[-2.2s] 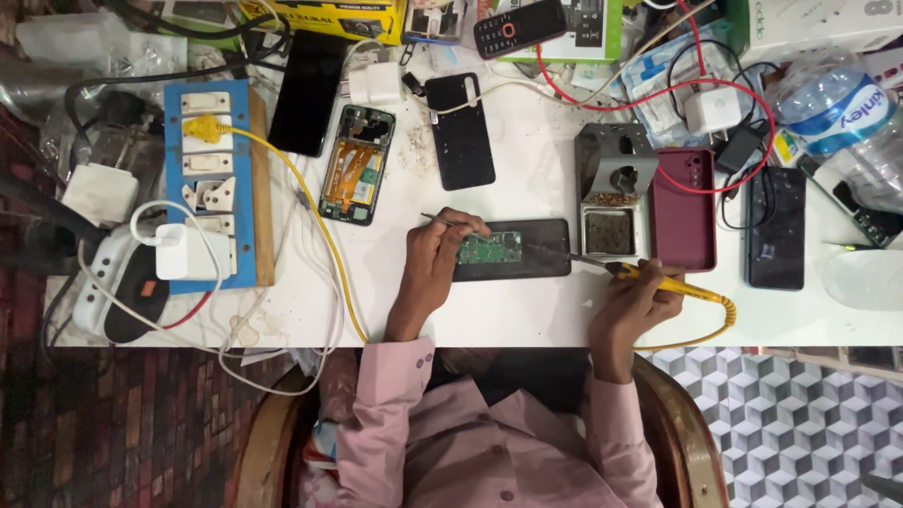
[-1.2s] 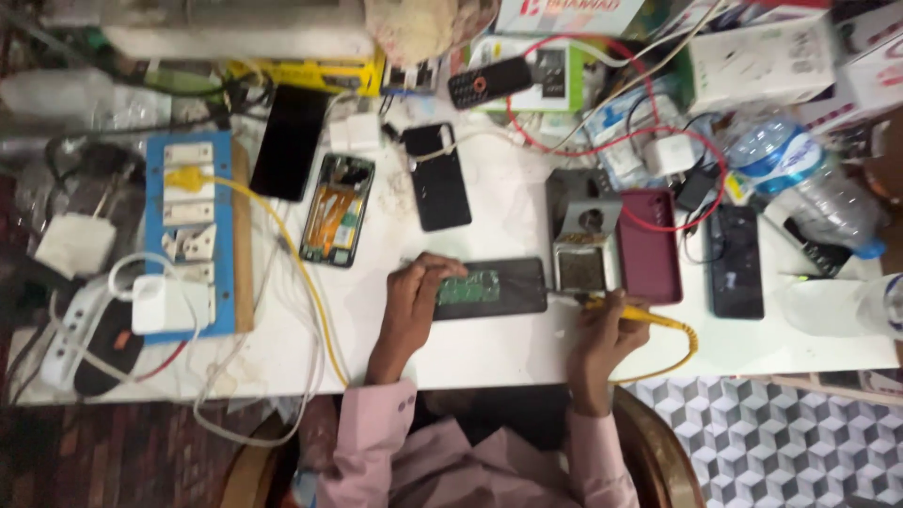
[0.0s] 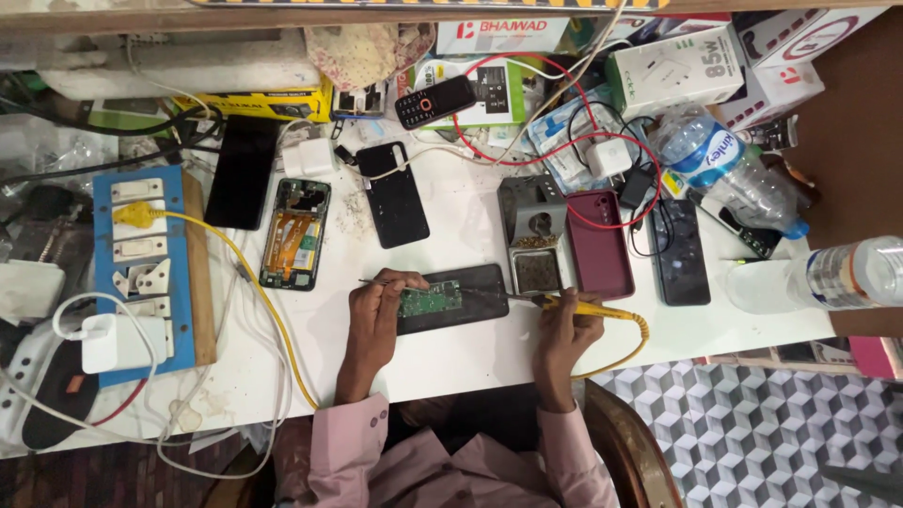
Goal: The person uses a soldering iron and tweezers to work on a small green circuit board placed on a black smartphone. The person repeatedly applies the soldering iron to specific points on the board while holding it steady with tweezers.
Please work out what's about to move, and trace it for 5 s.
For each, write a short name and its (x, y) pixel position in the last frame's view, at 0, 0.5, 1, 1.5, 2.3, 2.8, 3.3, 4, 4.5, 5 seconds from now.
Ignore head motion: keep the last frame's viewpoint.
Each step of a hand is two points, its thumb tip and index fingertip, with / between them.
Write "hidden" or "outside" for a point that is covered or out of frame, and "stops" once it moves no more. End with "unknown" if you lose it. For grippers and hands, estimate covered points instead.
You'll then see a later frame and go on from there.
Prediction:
right hand: (574, 289)/(563, 301) (573, 291)/(563, 301) (577, 293)/(568, 307) (573, 294)/(566, 304) (571, 288)/(557, 299) (569, 289)/(562, 295) (573, 290)/(561, 300) (586, 289)/(571, 308) (591, 280)/(581, 300) (574, 279)/(565, 294)

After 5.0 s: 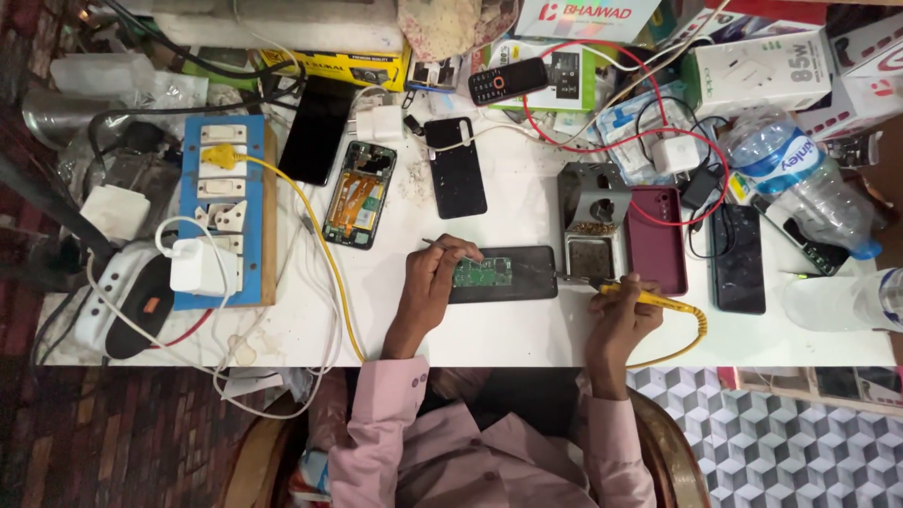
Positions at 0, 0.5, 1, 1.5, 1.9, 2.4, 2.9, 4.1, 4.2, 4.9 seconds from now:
yellow soldering iron: (612, 288) (607, 288) (605, 287) (610, 284) (608, 293) (609, 297) (609, 294) (615, 291) (616, 291) (631, 291)
left hand: (460, 245)/(473, 257) (459, 245)/(474, 259) (458, 244)/(473, 257) (450, 242)/(468, 252) (449, 240)/(466, 252) (451, 243)/(467, 254) (447, 241)/(465, 255) (446, 240)/(460, 251) stops
right hand: (636, 273)/(623, 288) (629, 273)/(617, 285) (630, 272)/(618, 287) (632, 268)/(605, 291) (631, 276)/(623, 287) (630, 282)/(622, 295) (640, 276)/(622, 287) (673, 303)/(634, 290) stops

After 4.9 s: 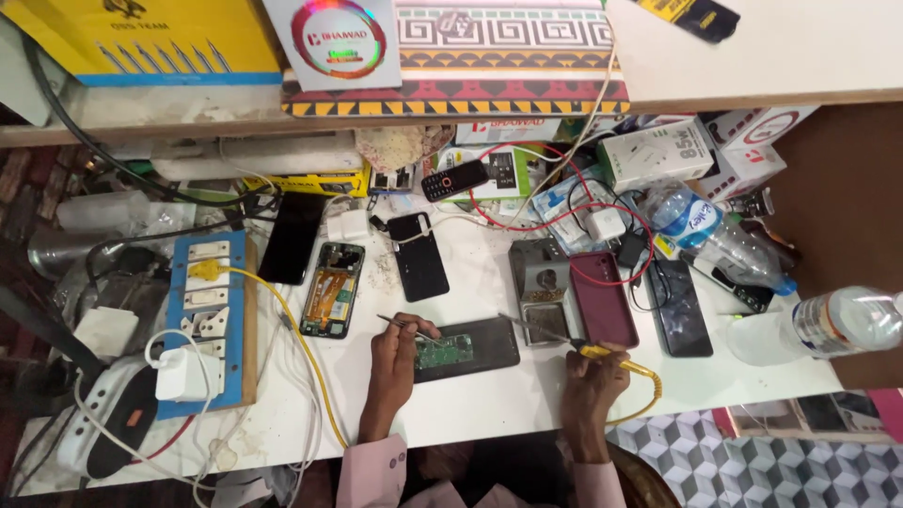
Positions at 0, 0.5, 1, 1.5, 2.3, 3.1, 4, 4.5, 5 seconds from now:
yellow soldering iron: (590, 350) (587, 350) (582, 357) (561, 357) (557, 349) (554, 348) (552, 349) stops
thin metal tweezers: (406, 327) (401, 329) (411, 332) (417, 335) (425, 332) (425, 335) (420, 331) (415, 323) (417, 324)
right hand: (626, 354)/(598, 347) (614, 351)/(598, 349) (606, 341)/(594, 356) (578, 337)/(575, 351) (574, 332)/(569, 348) (570, 330)/(564, 346) (565, 333)/(556, 355) stops

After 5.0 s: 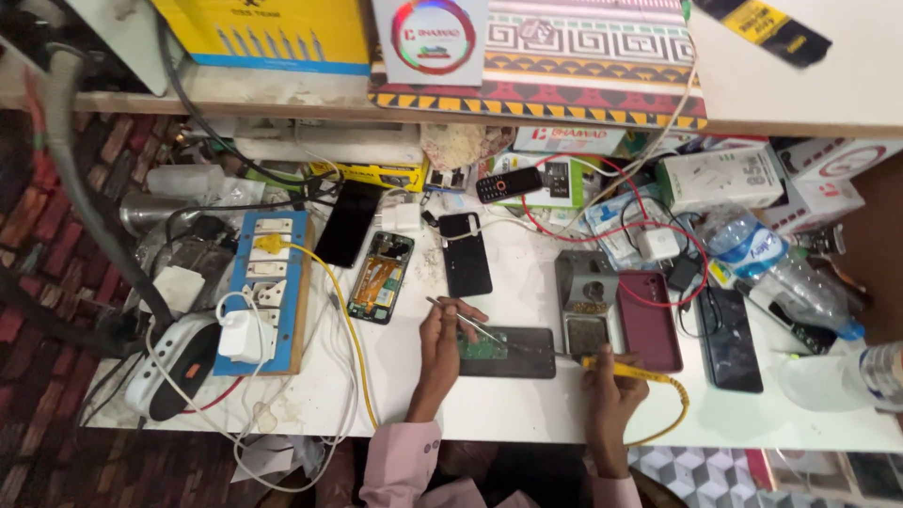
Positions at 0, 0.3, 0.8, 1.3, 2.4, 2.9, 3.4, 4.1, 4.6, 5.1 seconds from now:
yellow soldering iron: (591, 364) (597, 362) (599, 363) (601, 365) (600, 362) (599, 363) (600, 362) (609, 368) (609, 367) (600, 364)
left hand: (452, 303)/(469, 311) (456, 312)/(470, 310) (463, 318)/(480, 318) (466, 319)/(480, 323) stops
right hand: (606, 349)/(600, 364) (611, 347)/(606, 363) (613, 345)/(612, 362) (614, 350)/(610, 365) (615, 349)/(608, 361) (615, 352)/(608, 361) (614, 350)/(607, 360) (629, 355)/(616, 368) (633, 355)/(622, 366) (618, 351)/(610, 364)

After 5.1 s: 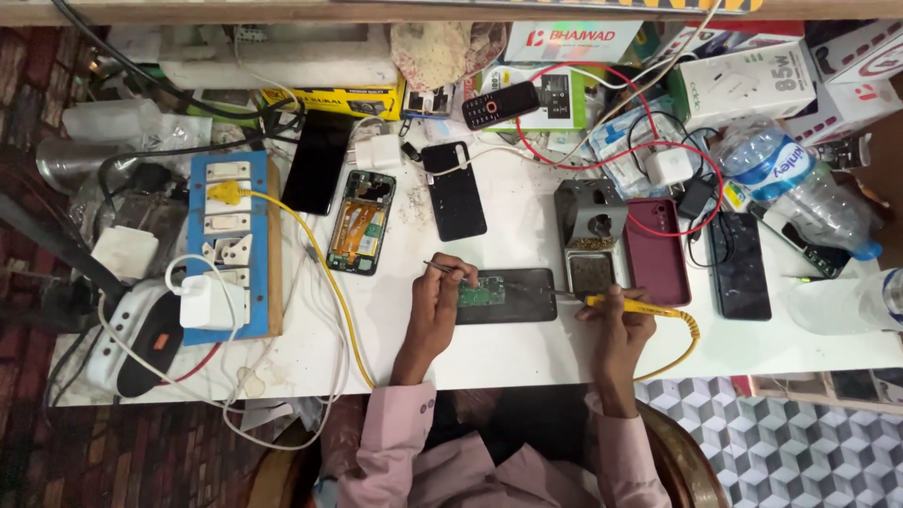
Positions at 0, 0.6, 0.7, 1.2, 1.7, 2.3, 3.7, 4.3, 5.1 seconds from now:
yellow soldering iron: (595, 301) (611, 305) (611, 307) (689, 318) (694, 323) (722, 319) (598, 302) (593, 302) (592, 297)
right hand: (615, 287)/(606, 300) (637, 293)/(623, 301) (631, 290)/(622, 305) (728, 331)/(687, 323) (738, 334)/(701, 327) (767, 331)/(731, 318) (614, 296)/(595, 298) (609, 297)/(591, 304) (607, 291)/(591, 294)

